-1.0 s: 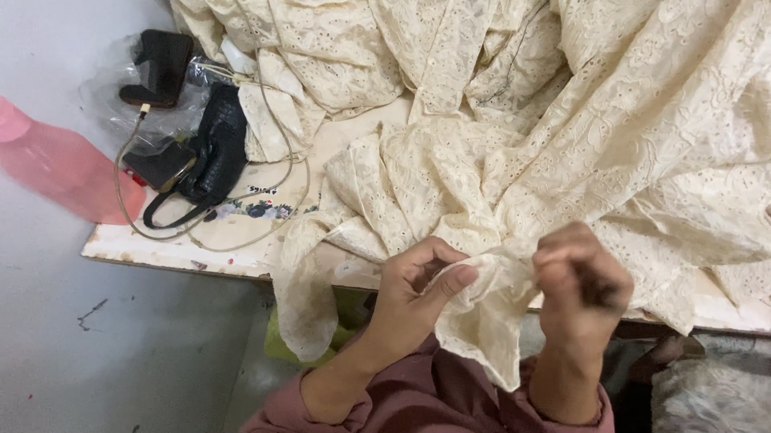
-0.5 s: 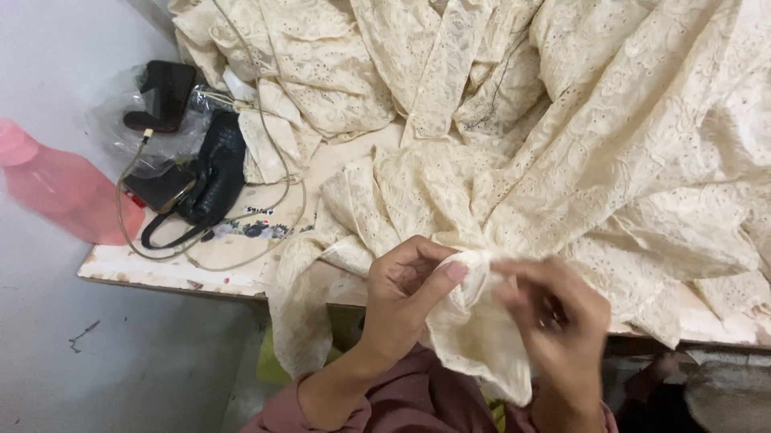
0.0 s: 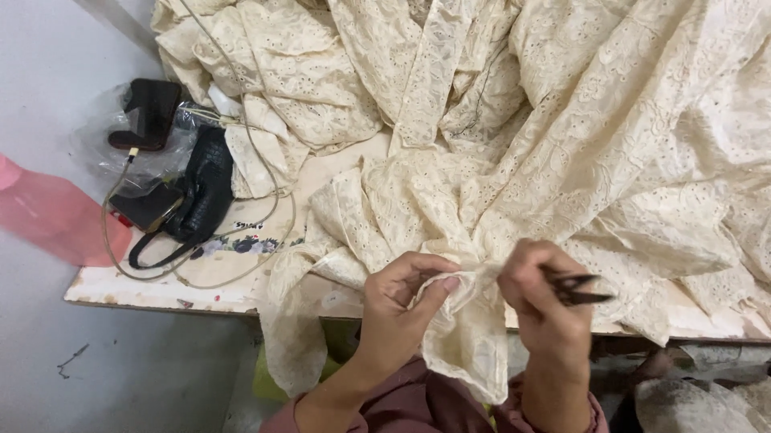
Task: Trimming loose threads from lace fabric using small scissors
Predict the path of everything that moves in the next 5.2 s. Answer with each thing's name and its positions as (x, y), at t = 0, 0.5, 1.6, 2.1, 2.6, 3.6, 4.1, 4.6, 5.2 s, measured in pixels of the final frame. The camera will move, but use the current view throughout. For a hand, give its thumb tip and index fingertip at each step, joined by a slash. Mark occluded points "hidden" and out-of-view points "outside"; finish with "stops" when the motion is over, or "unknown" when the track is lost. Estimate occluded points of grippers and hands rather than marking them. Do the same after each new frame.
small black thread snips: (571, 289) (582, 337) (519, 290) (482, 277) (580, 258) (555, 262) (513, 300) (520, 282) (569, 280)
cream lace garment: (443, 259) (437, 251) (438, 261) (433, 257) (448, 258) (437, 233) (426, 234) (426, 234) (426, 246)
left hand: (456, 283)/(456, 270) (446, 279)/(434, 259) (454, 261)/(447, 257) (453, 263)/(446, 257) (432, 255)/(425, 256) (415, 260)/(398, 217) (445, 264)/(406, 215) (469, 268)/(451, 247) (448, 259)/(459, 272)
right hand: (520, 282)/(514, 294) (528, 330)/(532, 336) (498, 293)/(522, 273) (480, 280)/(492, 274) (539, 246)/(536, 248) (538, 245)/(526, 247) (471, 269)/(471, 268) (483, 258)/(479, 262) (522, 253)/(514, 259)

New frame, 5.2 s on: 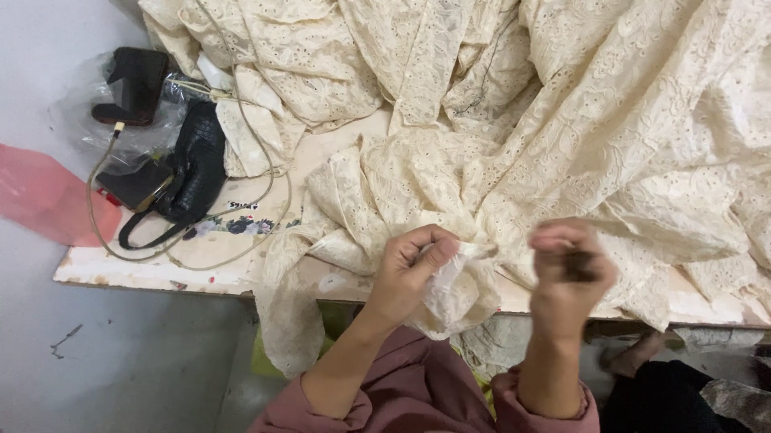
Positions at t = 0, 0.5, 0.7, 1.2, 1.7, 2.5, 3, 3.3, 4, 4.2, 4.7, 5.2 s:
small black thread snips: (578, 266) (581, 272) (541, 276) (577, 266) (600, 262) (630, 267) (610, 280) (620, 302) (621, 261) (656, 275) (511, 249) (543, 206)
cream lace garment: (431, 229) (432, 241) (438, 241) (440, 244) (451, 255) (458, 264) (459, 253) (460, 256) (453, 250) (453, 241) (438, 241) (436, 233)
left hand: (454, 242)/(465, 256) (482, 284)/(471, 260) (484, 282)/(471, 260) (477, 284)/(460, 265) (437, 251)/(425, 265) (405, 249)/(395, 267) (418, 264)/(424, 227) (401, 262)/(397, 281) (383, 228)/(392, 233) (352, 241)/(324, 206) (397, 204)/(394, 161) (403, 239)/(380, 205)
right hand: (530, 238)/(522, 243) (526, 244)/(528, 245) (506, 246)/(503, 255) (534, 246)/(518, 249) (571, 246)/(562, 263) (600, 261)/(598, 285) (558, 262)/(581, 236) (578, 253)/(575, 273) (582, 227)/(588, 222) (626, 229)/(636, 228) (480, 244)/(488, 204) (496, 189)/(505, 175)

